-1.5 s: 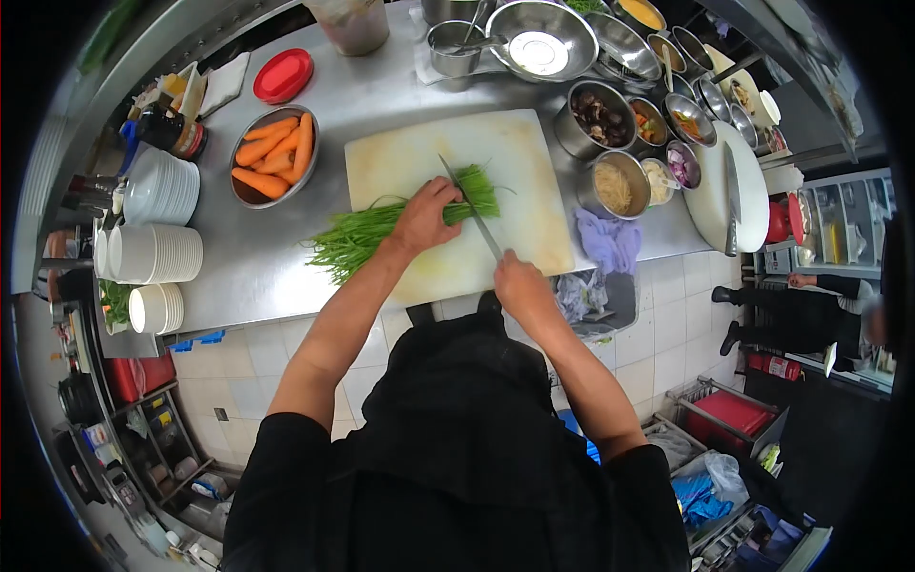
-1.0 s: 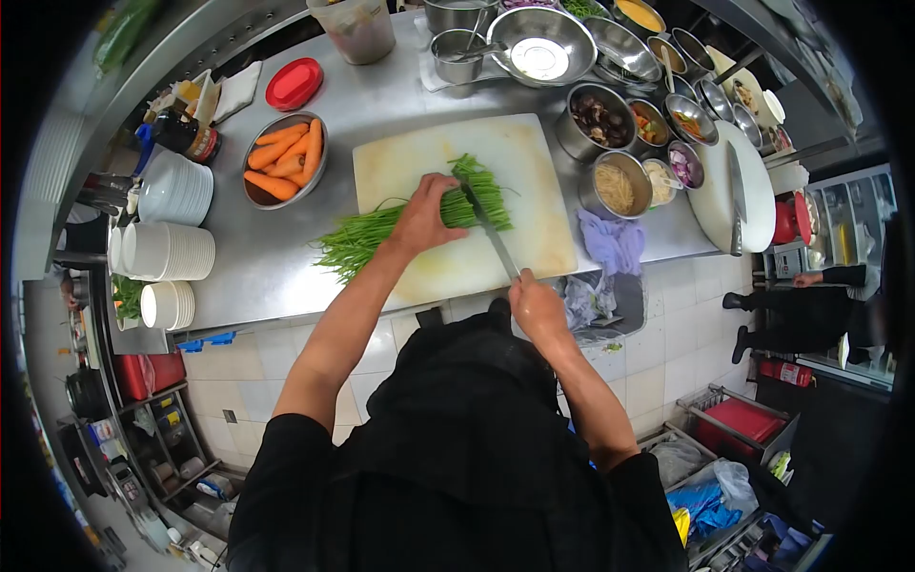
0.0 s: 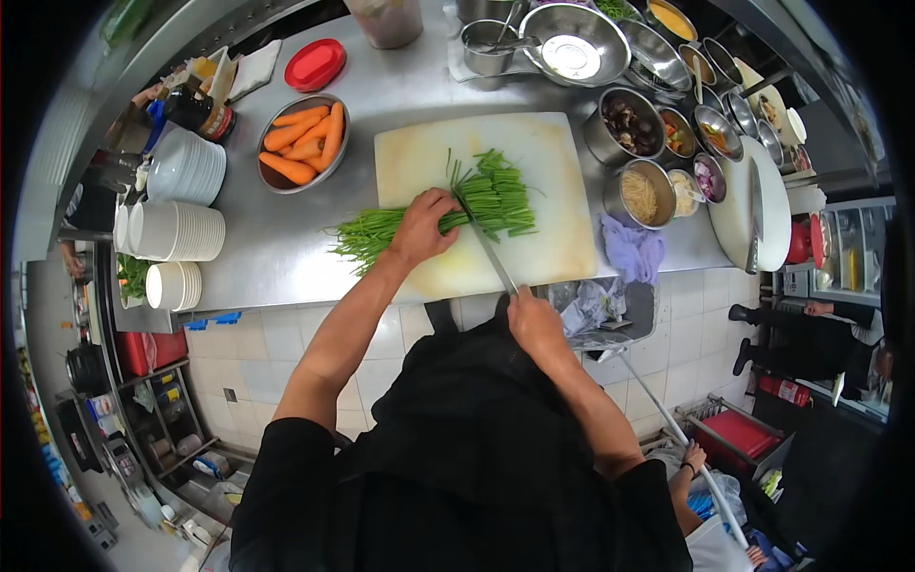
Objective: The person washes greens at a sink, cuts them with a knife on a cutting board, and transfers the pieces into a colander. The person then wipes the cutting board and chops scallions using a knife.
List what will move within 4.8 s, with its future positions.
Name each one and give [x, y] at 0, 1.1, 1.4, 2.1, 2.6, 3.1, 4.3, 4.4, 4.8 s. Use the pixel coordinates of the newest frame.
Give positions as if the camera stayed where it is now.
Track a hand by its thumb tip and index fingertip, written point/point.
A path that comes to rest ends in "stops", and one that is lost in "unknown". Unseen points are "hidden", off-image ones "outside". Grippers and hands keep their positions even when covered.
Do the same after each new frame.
chef's knife with orange handle: [499, 266] [474, 259] [494, 267] [482, 288] [489, 284] [474, 293] [443, 310] [437, 304] [448, 292]
bunch of green chives: [436, 219] [457, 211] [472, 207] [473, 205] [482, 200] stops
left hand: [454, 227]/[455, 208] [445, 233]/[446, 219] [447, 235]/[446, 222] [436, 245]/[433, 231] [437, 243]/[436, 232] [427, 259]/[418, 231] [401, 270]/[397, 260] [400, 269]/[398, 259] [376, 266]/[373, 259]
right hand: [515, 299]/[522, 298] [501, 295]/[507, 289] [515, 296]/[522, 295] [508, 319]/[518, 318] [510, 306]/[519, 302] [505, 317]/[518, 320] [477, 328]/[490, 328] [475, 325]/[487, 325] [491, 306]/[503, 305]

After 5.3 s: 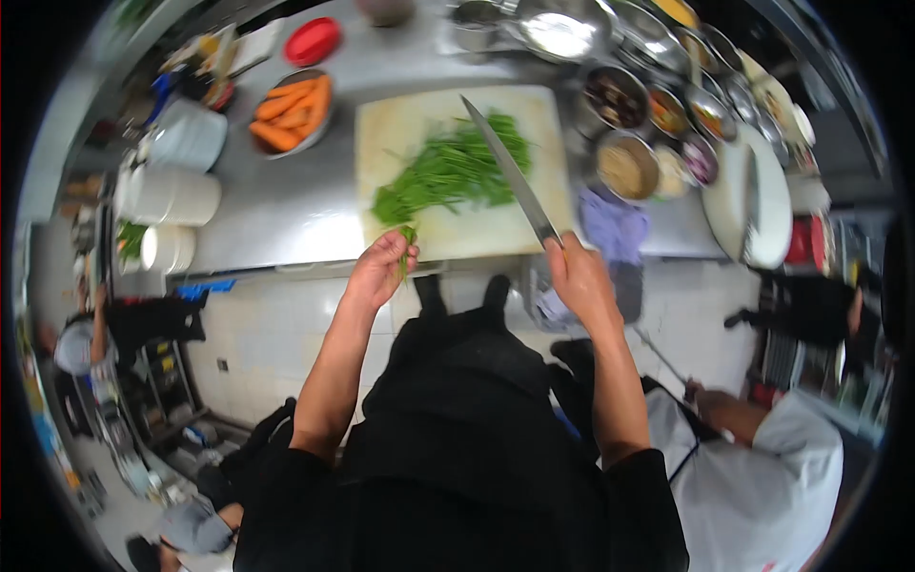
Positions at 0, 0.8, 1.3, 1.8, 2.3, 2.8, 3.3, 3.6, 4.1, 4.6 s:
chef's knife with orange handle: [530, 204] [561, 196] [528, 139] [541, 160] [528, 159] stops
left hand: [403, 241]/[409, 235] [465, 319]/[459, 305] [404, 287]/[398, 288] [382, 386]/[389, 387] [355, 451]/[365, 448] [340, 454]/[348, 454] [223, 390]/[227, 388] [176, 326]/[181, 326] [153, 275]/[157, 268] [148, 299]/[149, 301]
right hand: [553, 245]/[564, 251] [577, 227]/[584, 213] [545, 187]/[546, 167] [459, 266]/[444, 236] [308, 382]/[293, 374] [286, 352]/[285, 341] [195, 329]/[196, 322] [188, 324]/[192, 316] [156, 303]/[163, 295] [163, 280]/[168, 272]

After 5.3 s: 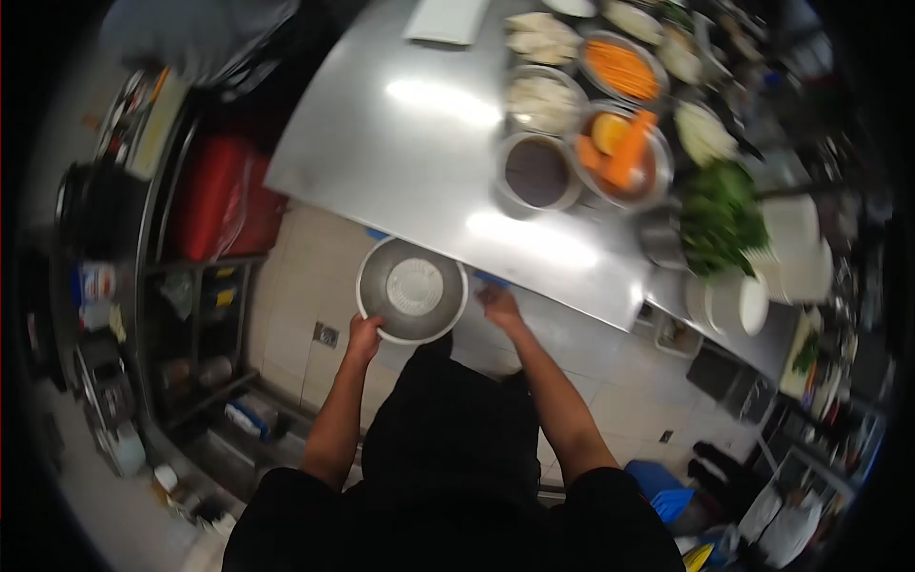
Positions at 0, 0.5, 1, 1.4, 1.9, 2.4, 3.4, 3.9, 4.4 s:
chef's knife with orange handle: [817, 361] [817, 361] [817, 361] [817, 361] [827, 362] [826, 347] stops
bunch of green chives: [808, 352] [808, 352] [808, 352] [808, 352] [808, 352] [808, 352] [808, 351] [829, 371] [827, 398]
perforated steel colander: [412, 289] [631, 402] [743, 413] [790, 381] [797, 378] [788, 410] [798, 400] [812, 389] [815, 389]
left hand: [383, 321]/[383, 306] [606, 410]/[610, 392] [743, 401]/[738, 399] [794, 368]/[786, 367] [798, 397]/[793, 384] [787, 434]/[782, 421] [796, 420]/[791, 407] [812, 396]/[805, 386] [814, 396]/[809, 386]
right hand: [478, 296]/[484, 285] [666, 440]/[669, 434] [759, 445]/[765, 437] [810, 396]/[812, 391] [826, 377]/[825, 372] [822, 368]/[826, 359] [810, 367]/[821, 353] [828, 387]/[834, 374] [836, 400]/[840, 388]

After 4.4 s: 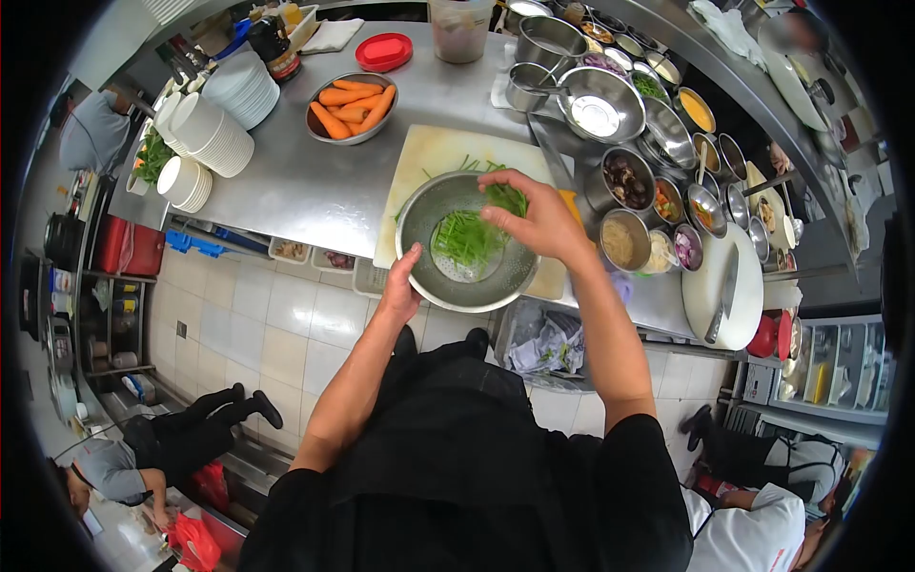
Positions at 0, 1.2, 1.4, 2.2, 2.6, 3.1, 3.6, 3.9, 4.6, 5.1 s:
bunch of green chives: [472, 233] [439, 240] [477, 230] [412, 253] [376, 261] [449, 227] [429, 243] [373, 272] [395, 270] [370, 309]
perforated steel colander: [467, 242] [434, 238] [473, 230] [408, 249] [368, 254] [446, 224] [422, 240] [364, 273] [388, 268] [362, 307]
left hand: [415, 244]/[432, 239] [386, 248]/[398, 239] [421, 234]/[434, 228] [356, 266]/[371, 256] [320, 275]/[335, 263] [391, 230]/[407, 222] [363, 257]/[383, 246] [312, 297]/[330, 282] [337, 287]/[357, 274] [314, 332]/[330, 318]
right hand: [485, 219]/[482, 184] [507, 199]/[498, 174] [488, 215]/[474, 186] [478, 199]/[472, 170] [479, 212]/[470, 188] [453, 206]/[450, 182] [447, 190]/[440, 169] [430, 213]/[421, 189] [406, 244]/[396, 221] [450, 161]/[460, 157]

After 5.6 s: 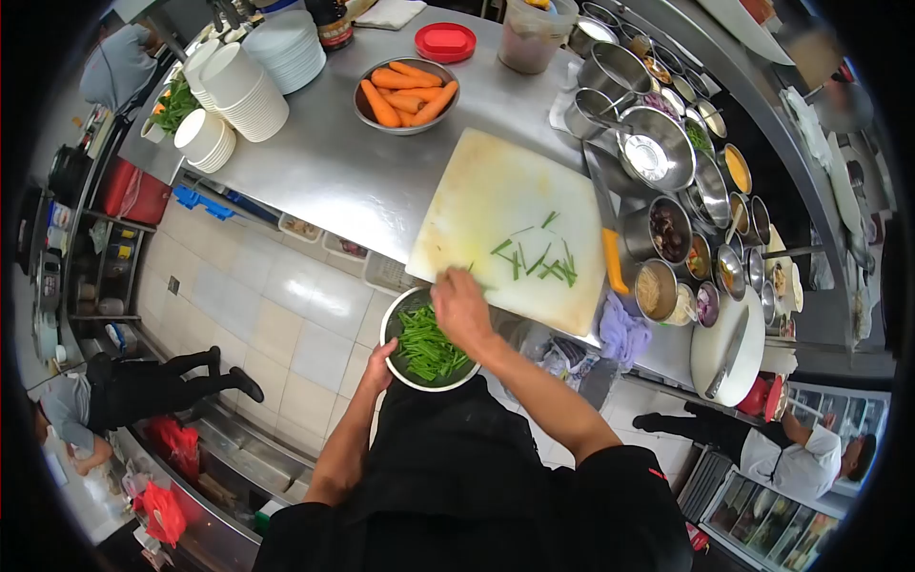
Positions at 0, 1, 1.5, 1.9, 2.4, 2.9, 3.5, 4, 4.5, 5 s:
bunch of green chives: [430, 343] [453, 343] [443, 339] [444, 368] [564, 473] [625, 565] [665, 569] [689, 570] outside outside
perforated steel colander: [432, 339] [456, 338] [449, 337] [450, 368] [564, 471] [623, 561] [663, 568] [686, 569] outside outside
left hand: [393, 338]/[404, 332] [410, 328]/[425, 327] [406, 325]/[422, 325] [418, 339]/[430, 341] [536, 416]/[541, 422] [617, 512]/[612, 514] [661, 535]/[651, 538] [687, 541]/[676, 545] [693, 562]/[683, 563] [701, 564]/[690, 565]
right hand: [439, 293]/[442, 280] [464, 320]/[465, 301] [451, 333]/[449, 325] [465, 366]/[464, 356] [547, 476]/[552, 471] [625, 559]/[631, 554] [647, 571]/[651, 569] outside outside outside

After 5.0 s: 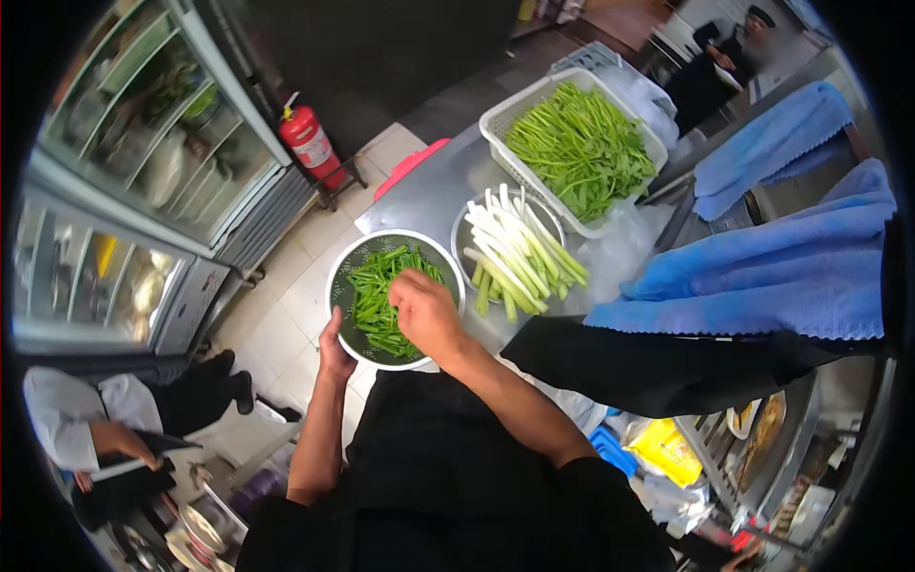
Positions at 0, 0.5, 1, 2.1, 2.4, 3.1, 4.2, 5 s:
bunch of green chives: [389, 297] [357, 197] [413, 184] [480, 214] [499, 242] stops
perforated steel colander: [396, 299] [359, 197] [415, 184] [480, 211] [500, 237] stops
steel bowl of scallions: [512, 249] [512, 249] [518, 264] [489, 332] [483, 344] [324, 528] outside outside
left hand: [336, 305]/[362, 297] [327, 215]/[340, 212] [383, 194]/[386, 190] [432, 225]/[428, 230] [367, 297]/[368, 295] [319, 570]/[320, 555] outside outside
right hand: [402, 301]/[391, 287] [419, 283]/[423, 283] [493, 301]/[494, 298] [493, 383]/[488, 375] [497, 391]/[488, 385] [380, 505]/[369, 499] outside [458, 568]/[454, 555]

